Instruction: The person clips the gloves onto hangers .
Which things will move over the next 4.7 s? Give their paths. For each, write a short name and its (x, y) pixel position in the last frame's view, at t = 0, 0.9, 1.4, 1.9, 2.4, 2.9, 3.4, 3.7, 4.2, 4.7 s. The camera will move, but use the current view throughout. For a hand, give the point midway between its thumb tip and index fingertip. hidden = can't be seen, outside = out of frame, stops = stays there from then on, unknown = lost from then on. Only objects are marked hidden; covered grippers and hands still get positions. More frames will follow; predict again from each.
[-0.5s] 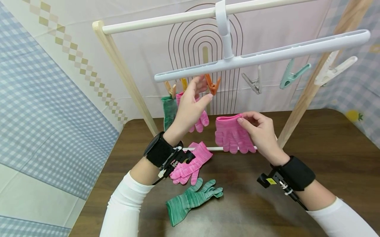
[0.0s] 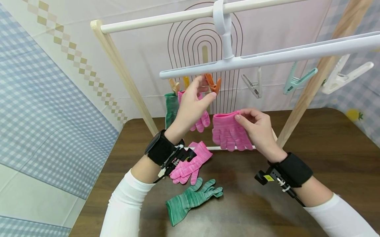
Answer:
pink knit glove: (230, 131) (225, 128) (223, 125) (222, 124) (221, 123) (220, 122) (219, 123) (220, 123) (219, 120) (220, 119)
left hand: (212, 84) (219, 82) (223, 83) (224, 83) (223, 82) (222, 84) (220, 83) (220, 83) (221, 84) (223, 85)
right hand: (237, 115) (234, 110) (233, 108) (232, 106) (230, 104) (230, 103) (230, 101) (230, 101) (231, 97) (233, 96)

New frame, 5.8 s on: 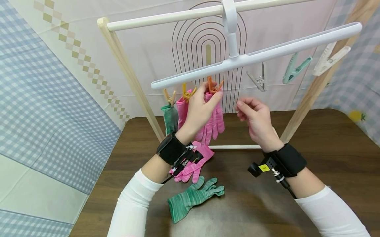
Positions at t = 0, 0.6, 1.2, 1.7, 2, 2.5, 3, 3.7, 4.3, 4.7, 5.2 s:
left hand: (220, 87) (214, 91) (210, 95) (208, 100) (206, 105) (204, 111) (200, 118) (196, 127) (197, 136) (197, 141) (199, 151)
right hand: (239, 103) (240, 107) (241, 112) (242, 115) (243, 117) (243, 118) (245, 120) (244, 126) (243, 130) (243, 132) (243, 134)

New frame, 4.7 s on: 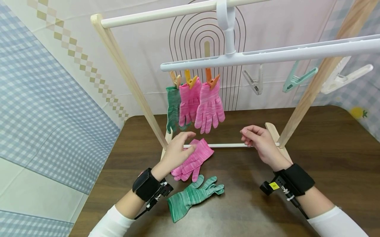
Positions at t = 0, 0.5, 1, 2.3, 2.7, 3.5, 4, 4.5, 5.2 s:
left hand: (197, 140) (198, 150) (197, 160) (190, 182) (189, 187) (190, 191) (187, 192) (185, 190) (191, 185)

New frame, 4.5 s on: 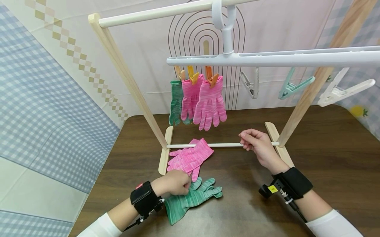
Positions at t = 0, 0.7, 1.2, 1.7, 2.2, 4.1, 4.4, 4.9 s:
green knit glove: (191, 198) (194, 191) (198, 190) (203, 189) (206, 190) hidden (210, 158) (209, 155)
left hand: (185, 189) (191, 184) (197, 182) (199, 187) (202, 192) unknown

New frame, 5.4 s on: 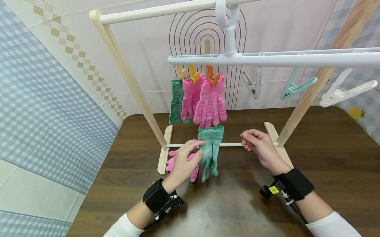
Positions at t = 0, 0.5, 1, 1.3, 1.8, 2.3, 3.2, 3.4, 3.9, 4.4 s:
green knit glove: (210, 149) (210, 148) (215, 148) (217, 149) stops
right hand: (244, 135) (237, 140) (228, 147) (227, 150) (229, 151) (233, 147) (244, 124) (246, 119) (252, 108) (256, 102)

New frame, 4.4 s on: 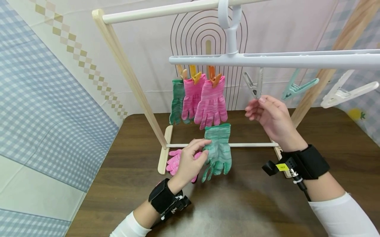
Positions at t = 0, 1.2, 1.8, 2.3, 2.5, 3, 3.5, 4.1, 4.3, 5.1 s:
green knit glove: (218, 150) (217, 150) (216, 151) (215, 149) (215, 150) (217, 150) (226, 140) (240, 136) (239, 136) (236, 134)
grey clothespin: (255, 86) (255, 86) (253, 85) (253, 84) (253, 84) (250, 86) (246, 86) (247, 91) stops
left hand: (211, 146) (210, 146) (209, 146) (209, 145) (209, 145) (209, 146) (217, 138) (230, 133) stops
right hand: (257, 103) (256, 85) (253, 81) (249, 76) (249, 76) (250, 78) (246, 80) (246, 82) stops

